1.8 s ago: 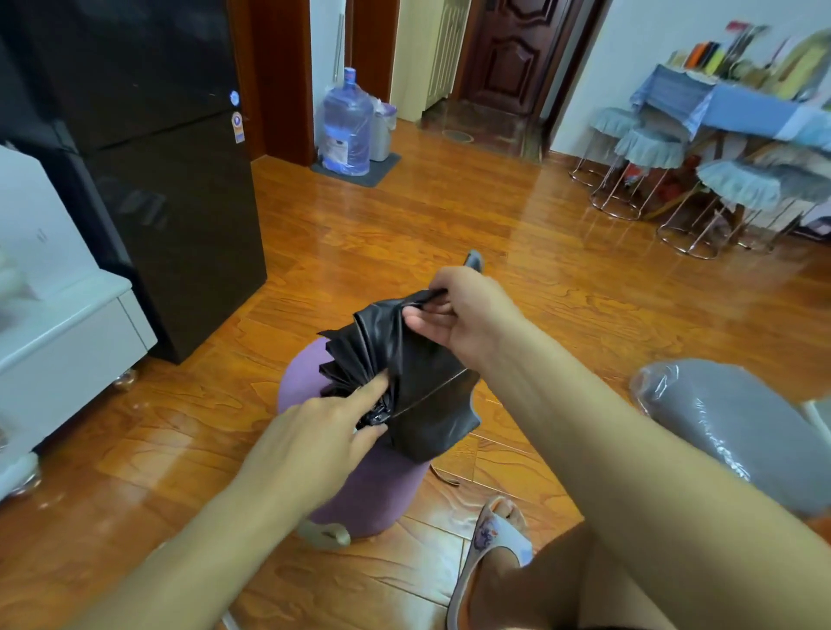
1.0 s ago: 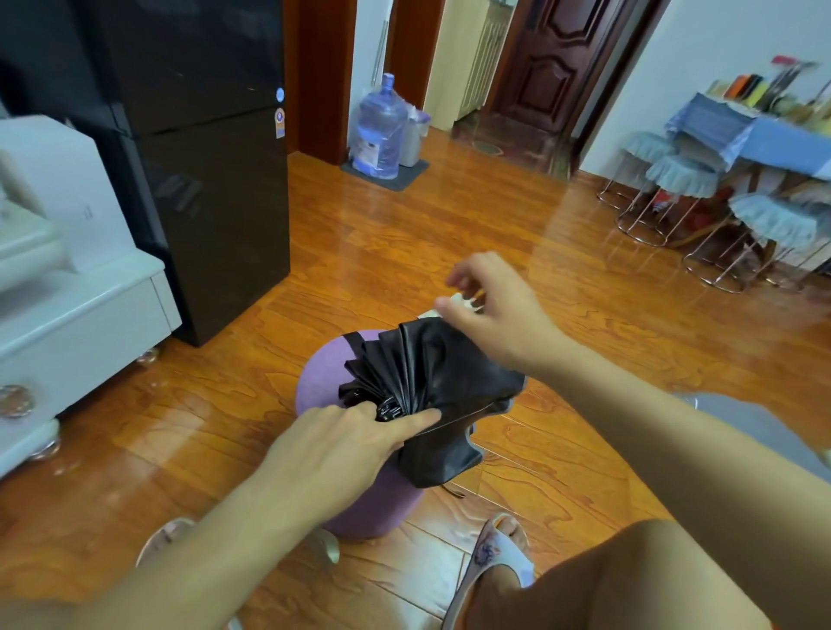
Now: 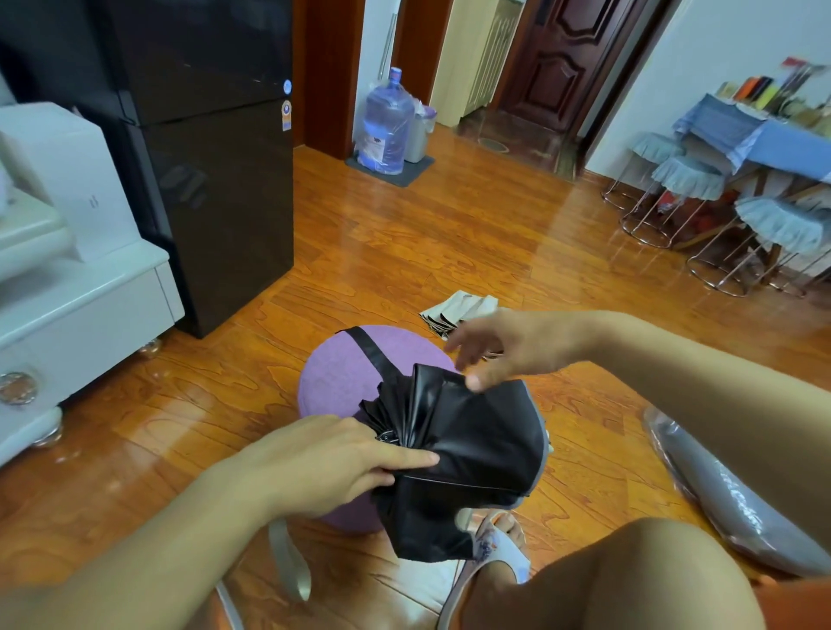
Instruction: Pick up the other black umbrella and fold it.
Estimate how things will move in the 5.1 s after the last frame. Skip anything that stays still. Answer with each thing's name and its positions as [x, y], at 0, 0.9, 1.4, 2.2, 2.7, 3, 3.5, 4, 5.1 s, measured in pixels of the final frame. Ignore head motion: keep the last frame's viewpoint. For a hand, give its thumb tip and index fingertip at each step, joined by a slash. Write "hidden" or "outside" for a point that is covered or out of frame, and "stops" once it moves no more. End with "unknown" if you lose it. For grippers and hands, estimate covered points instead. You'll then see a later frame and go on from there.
black folding umbrella: [452, 448] [443, 457] [429, 458] [395, 396] [475, 473] [481, 461] [469, 442] [461, 431] [438, 441]
left hand: [404, 460]/[449, 439] [392, 452]/[429, 412] [384, 443]/[417, 406] [369, 402]/[389, 351] [414, 466]/[435, 428] [419, 469]/[458, 417] [406, 452]/[439, 401] [404, 445]/[440, 400] [383, 437]/[403, 370]
right hand: [465, 385]/[449, 358] [468, 425]/[448, 398] [470, 431]/[440, 423] [430, 360]/[451, 367] [429, 379]/[430, 385] [439, 394]/[427, 391] [510, 344]/[521, 357] [446, 372]/[451, 374] [428, 359]/[431, 369]

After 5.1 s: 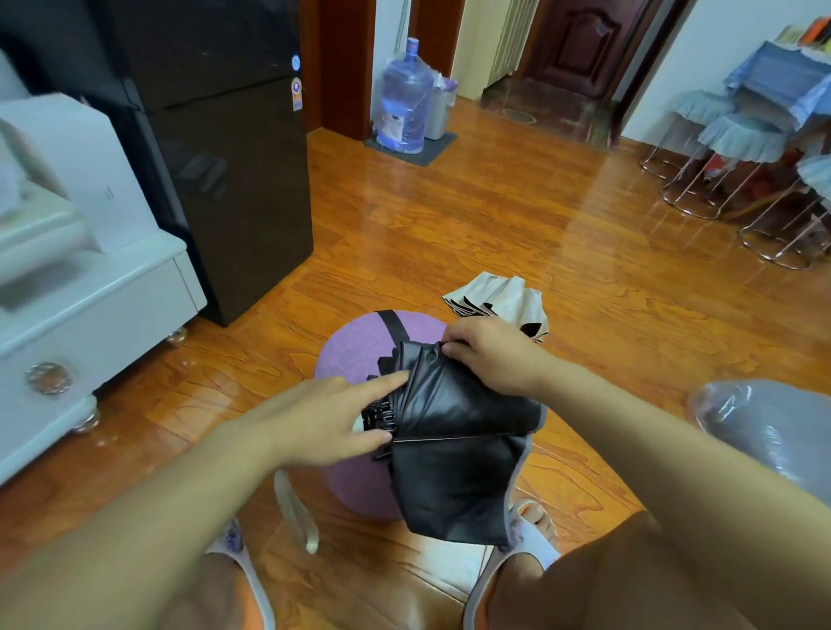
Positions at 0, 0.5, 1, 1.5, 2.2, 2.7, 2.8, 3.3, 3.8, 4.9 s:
black folding umbrella: [454, 435] [423, 428] [425, 425] [426, 425] [428, 408] [427, 351] [430, 353] [431, 343] [445, 369] [418, 311]
left hand: [394, 431]/[415, 360] [378, 370]/[377, 361] [405, 360]/[402, 361] [391, 347]/[389, 361] [398, 417]/[395, 368] [382, 344]/[379, 366] [380, 347]/[375, 375] [385, 342]/[379, 352] [404, 360]/[397, 389] [383, 322]/[391, 348]
right hand: [443, 347]/[447, 358] [413, 362]/[418, 370] [420, 358]/[423, 364] [429, 354]/[434, 363] [440, 338]/[448, 329] [524, 323]/[515, 340] [526, 318]/[513, 336] [502, 310]/[492, 318] [549, 271]/[535, 290] [510, 281]/[512, 285]

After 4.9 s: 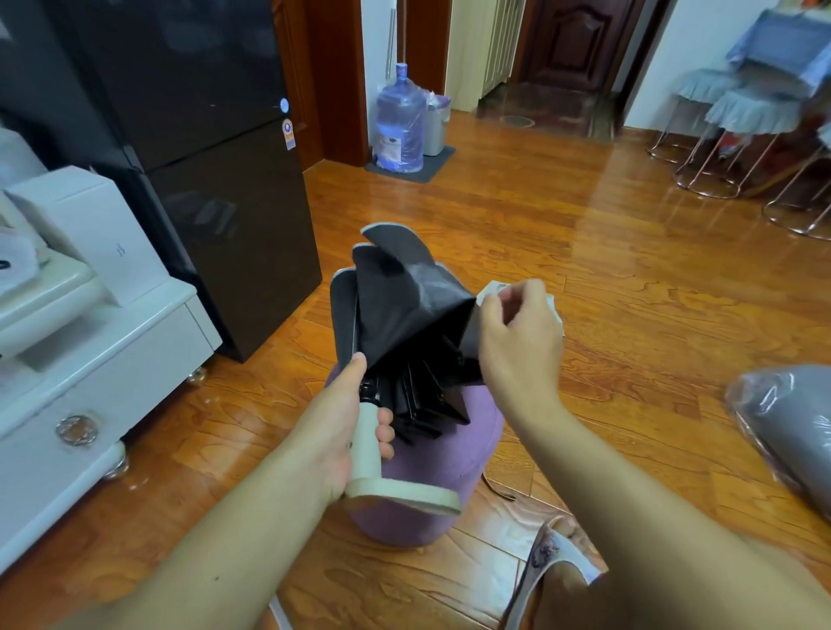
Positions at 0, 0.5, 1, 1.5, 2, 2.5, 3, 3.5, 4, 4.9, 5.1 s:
black folding umbrella: [405, 335] [401, 334] [418, 326] [404, 322] [413, 366] [484, 463] [459, 469] [449, 467] [442, 496] [424, 503] [425, 501]
left hand: [372, 350]/[385, 375] [373, 348]/[384, 365] [379, 351]/[385, 355] [367, 343]/[374, 351] [374, 356]/[372, 369] [444, 425]/[430, 452] [427, 474]/[417, 457] [415, 471]/[403, 447] [403, 491]/[402, 431] [387, 482]/[390, 421] [387, 479]/[387, 423]
right hand: [494, 296]/[496, 300] [458, 342]/[473, 259] [452, 320]/[492, 273] [488, 312]/[448, 274] [465, 335]/[454, 340] [470, 322]/[447, 322] [468, 367]/[436, 359] [464, 356]/[430, 359] [450, 400]/[426, 398] [433, 416]/[434, 425] [439, 412]/[440, 421]

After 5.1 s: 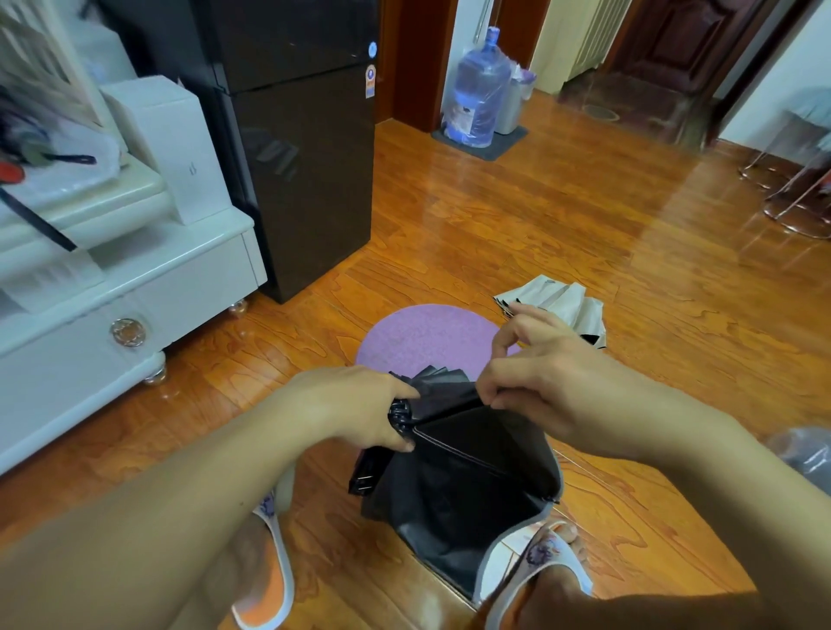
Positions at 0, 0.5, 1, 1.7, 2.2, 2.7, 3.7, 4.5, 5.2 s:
black folding umbrella: [457, 474] [467, 472] [460, 475] [463, 472] [457, 476] [457, 475] [452, 475] [470, 465] [511, 477]
left hand: [420, 444]/[426, 390] [421, 454]/[428, 391] [419, 458]/[431, 390] [415, 453]/[425, 395] [424, 436]/[421, 386] [422, 437]/[418, 387] [440, 418]/[428, 395] [419, 436]/[446, 388] [449, 451]/[469, 378]
right hand: [494, 390]/[492, 399] [522, 408]/[494, 373] [491, 408]/[480, 403] [520, 379]/[514, 387] [537, 404]/[508, 420] [538, 392]/[530, 400] [567, 369]/[555, 387] [493, 325]/[466, 341] [466, 352]/[450, 347]

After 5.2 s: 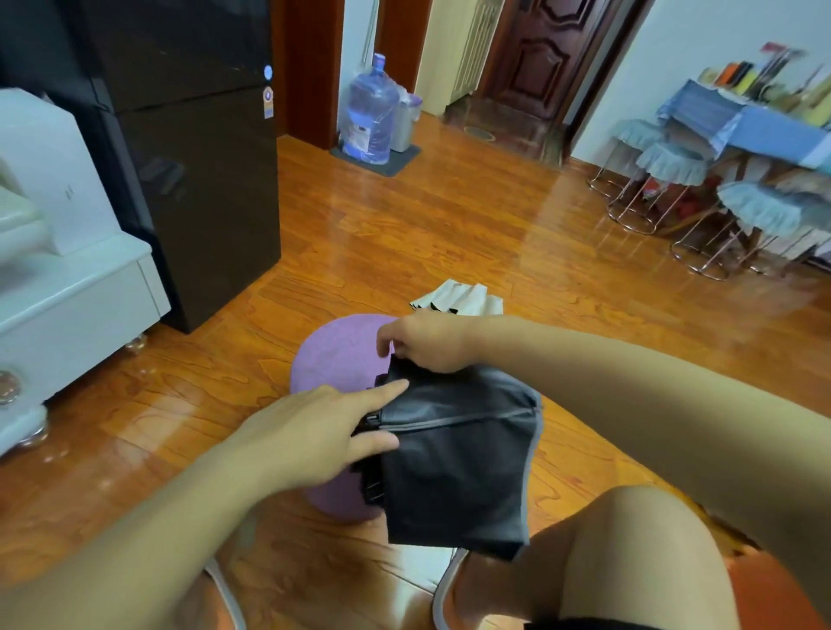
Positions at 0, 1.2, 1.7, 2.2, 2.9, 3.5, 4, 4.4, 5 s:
black folding umbrella: [452, 448] [419, 376] [436, 404] [495, 434] [426, 391] [410, 427] [420, 427] [439, 443] [460, 456]
left hand: [400, 434]/[408, 370] [355, 357]/[366, 373] [365, 373]/[382, 372] [442, 451]/[439, 445] [392, 414]/[388, 346] [387, 423]/[394, 364] [395, 435]/[402, 387] [398, 460]/[405, 419] [397, 468]/[418, 366]
right hand: [400, 351]/[385, 349] [505, 373]/[490, 346] [502, 318]/[504, 315] [480, 289]/[468, 285] [512, 279]/[521, 271] [434, 374]/[400, 397] [416, 296]/[412, 279] [436, 375]/[409, 348] [415, 368]/[432, 378]

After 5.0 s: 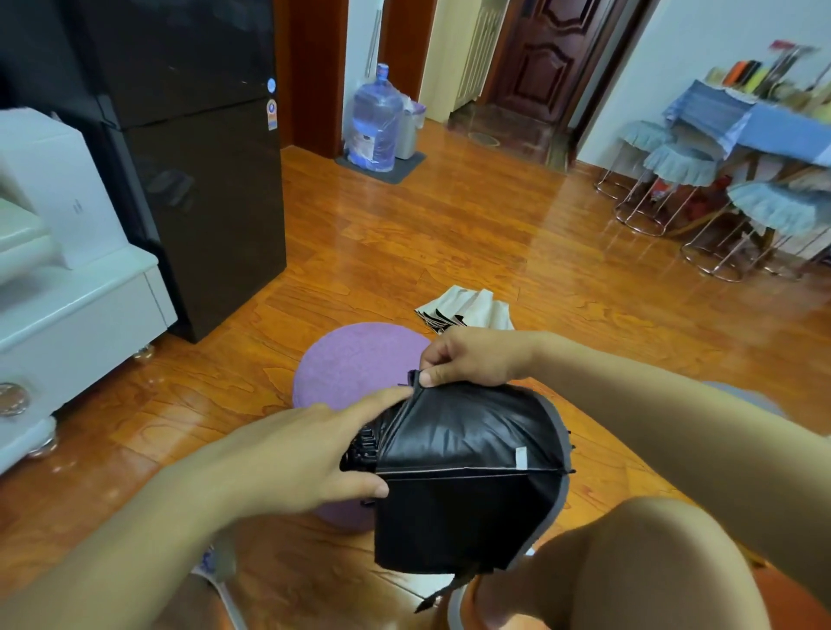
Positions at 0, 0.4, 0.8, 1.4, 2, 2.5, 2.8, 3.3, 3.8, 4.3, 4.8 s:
black folding umbrella: [461, 470] [416, 432] [394, 363] [398, 364] [458, 454] [451, 444] [457, 461] [442, 449] [453, 463] [458, 462] [423, 455]
left hand: [396, 483]/[417, 378] [366, 437]/[374, 375] [350, 365]/[345, 373] [341, 366]/[313, 361] [441, 474]/[393, 429] [450, 453]/[402, 417] [414, 418]/[389, 421] [431, 453]/[410, 395] [411, 436]/[395, 410] [420, 436]/[406, 377] [423, 454]/[409, 388]
right hand: [415, 378]/[432, 389] [438, 279]/[434, 272] [475, 383]/[474, 389] [497, 374]/[494, 372] [456, 337]/[447, 336] [466, 324]/[455, 314] [474, 333]/[467, 329] [496, 340]/[492, 337] [506, 336]/[497, 348] [484, 367]/[495, 375] [436, 432]/[426, 405]

